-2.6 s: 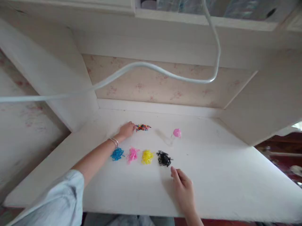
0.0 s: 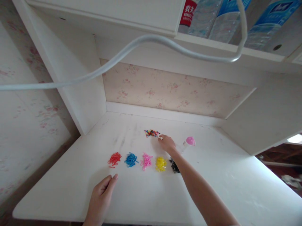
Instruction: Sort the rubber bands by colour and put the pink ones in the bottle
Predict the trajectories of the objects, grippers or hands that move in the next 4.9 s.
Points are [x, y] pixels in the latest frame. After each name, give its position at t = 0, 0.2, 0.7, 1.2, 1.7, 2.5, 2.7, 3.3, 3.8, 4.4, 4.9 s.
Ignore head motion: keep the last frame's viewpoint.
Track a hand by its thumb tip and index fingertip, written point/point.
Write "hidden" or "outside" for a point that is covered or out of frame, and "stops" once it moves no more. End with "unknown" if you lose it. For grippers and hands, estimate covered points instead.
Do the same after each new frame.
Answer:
pink rubber band: hidden hidden [157, 135] [159, 133] [149, 154] hidden hidden hidden hidden hidden hidden
pink rubber band: hidden hidden hidden hidden hidden hidden hidden hidden [145, 130] [146, 136] [148, 142]
left hand: [116, 176]/[108, 190] [116, 176]/[107, 190] [116, 176]/[107, 189] [116, 176]/[108, 189] [116, 176]/[107, 191] [128, 171]/[121, 185] [147, 146]/[145, 151] [147, 133]/[145, 130] [145, 132]/[143, 130] unknown
right hand: [159, 138]/[159, 137] [158, 135]/[159, 133] [157, 133]/[157, 134] [161, 134]/[160, 135] [153, 154]/[151, 157] [192, 184]/[188, 183] [188, 182]/[184, 183] [192, 184]/[186, 185] [193, 185]/[188, 185] stops

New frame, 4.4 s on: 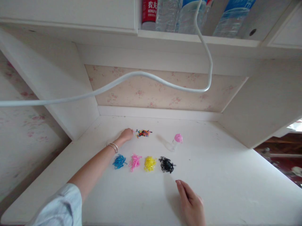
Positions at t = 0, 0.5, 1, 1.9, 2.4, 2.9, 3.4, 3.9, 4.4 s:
pink rubber band: [136, 137] [136, 143] [137, 156] hidden hidden hidden hidden hidden hidden
red rubber band: hidden hidden hidden hidden hidden [136, 136] [109, 152] hidden hidden
right hand: [179, 184]/[176, 184] [177, 185]/[175, 185] [177, 185]/[174, 185] [158, 169]/[157, 174] [138, 139]/[139, 139] [137, 136]/[139, 138] [112, 152]/[114, 156] [126, 156]/[126, 163] [182, 171]/[184, 183]

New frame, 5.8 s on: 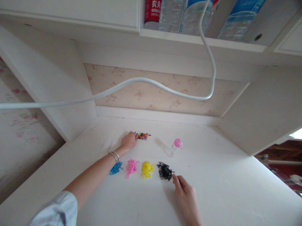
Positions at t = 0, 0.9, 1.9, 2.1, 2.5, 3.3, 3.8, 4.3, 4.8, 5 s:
red rubber band: hidden [134, 135] [103, 152] [96, 165] hidden hidden hidden hidden hidden hidden
red rubber band: hidden hidden [132, 141] [132, 141] [132, 141] [131, 141] [106, 156] [99, 158] hidden hidden
left hand: [137, 136]/[136, 137] [136, 137]/[134, 134] [99, 154]/[100, 155] [93, 166]/[95, 166] [91, 182]/[95, 180] [90, 187]/[94, 185] [90, 188]/[94, 185] [89, 188]/[93, 186] [93, 190]/[96, 188] [94, 187]/[96, 186]
right hand: [174, 175]/[174, 187] [174, 175]/[173, 186] [172, 179]/[171, 187] [171, 180]/[170, 188] [178, 169]/[176, 175] [132, 143]/[135, 140] [108, 156]/[108, 157] [101, 157]/[100, 160] [174, 191]/[173, 191] [191, 199]/[187, 203]

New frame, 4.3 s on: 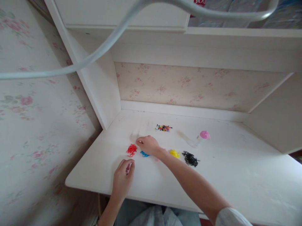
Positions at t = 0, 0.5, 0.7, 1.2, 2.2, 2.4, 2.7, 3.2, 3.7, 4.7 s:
yellow rubber band: hidden hidden hidden hidden [172, 144] [178, 154] hidden hidden hidden hidden
left hand: [133, 164]/[135, 163] [137, 165]/[138, 165] [137, 164]/[137, 163] [157, 137]/[157, 136] [170, 142]/[171, 144] [179, 152]/[178, 156] [175, 148]/[176, 151] [149, 160]/[149, 162] [149, 162]/[149, 165] [149, 162]/[150, 165]
right hand: [138, 142]/[137, 144] [207, 174]/[203, 174] [224, 181]/[217, 185] [207, 181]/[205, 185] [206, 182]/[204, 186] [206, 182]/[204, 187] [205, 181]/[204, 186] [202, 182]/[201, 185] stops

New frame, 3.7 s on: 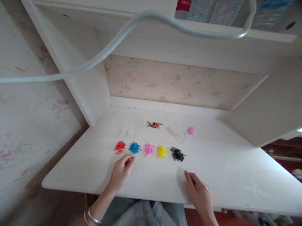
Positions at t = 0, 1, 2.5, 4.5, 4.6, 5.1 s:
left hand: [135, 158]/[135, 161] [136, 159]/[136, 162] [131, 156]/[133, 160] [150, 138]/[149, 141] [150, 126]/[151, 128] [151, 123]/[151, 120]
right hand: [186, 172]/[185, 177] [186, 173]/[185, 178] [145, 128]/[148, 126] unknown

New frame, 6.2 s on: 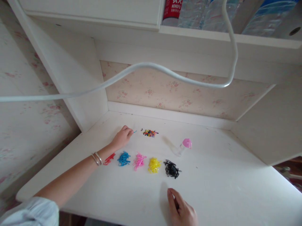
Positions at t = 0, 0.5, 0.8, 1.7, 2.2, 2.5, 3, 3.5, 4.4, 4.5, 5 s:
blue rubber band: [134, 132] [123, 159] hidden hidden hidden hidden hidden hidden hidden hidden hidden
left hand: [133, 131]/[133, 134] [122, 162]/[122, 162] [124, 164]/[124, 165] [124, 164]/[123, 164] [115, 171]/[108, 183] [113, 171]/[104, 184] stops
right hand: [170, 194]/[167, 192] [169, 195]/[166, 192] [168, 196]/[166, 193] [168, 197]/[166, 193] [167, 197]/[165, 193] [165, 191]/[164, 192] [156, 143]/[155, 144] [152, 137]/[151, 135] [156, 137]/[158, 136] [156, 135]/[158, 135] [150, 134]/[152, 134]

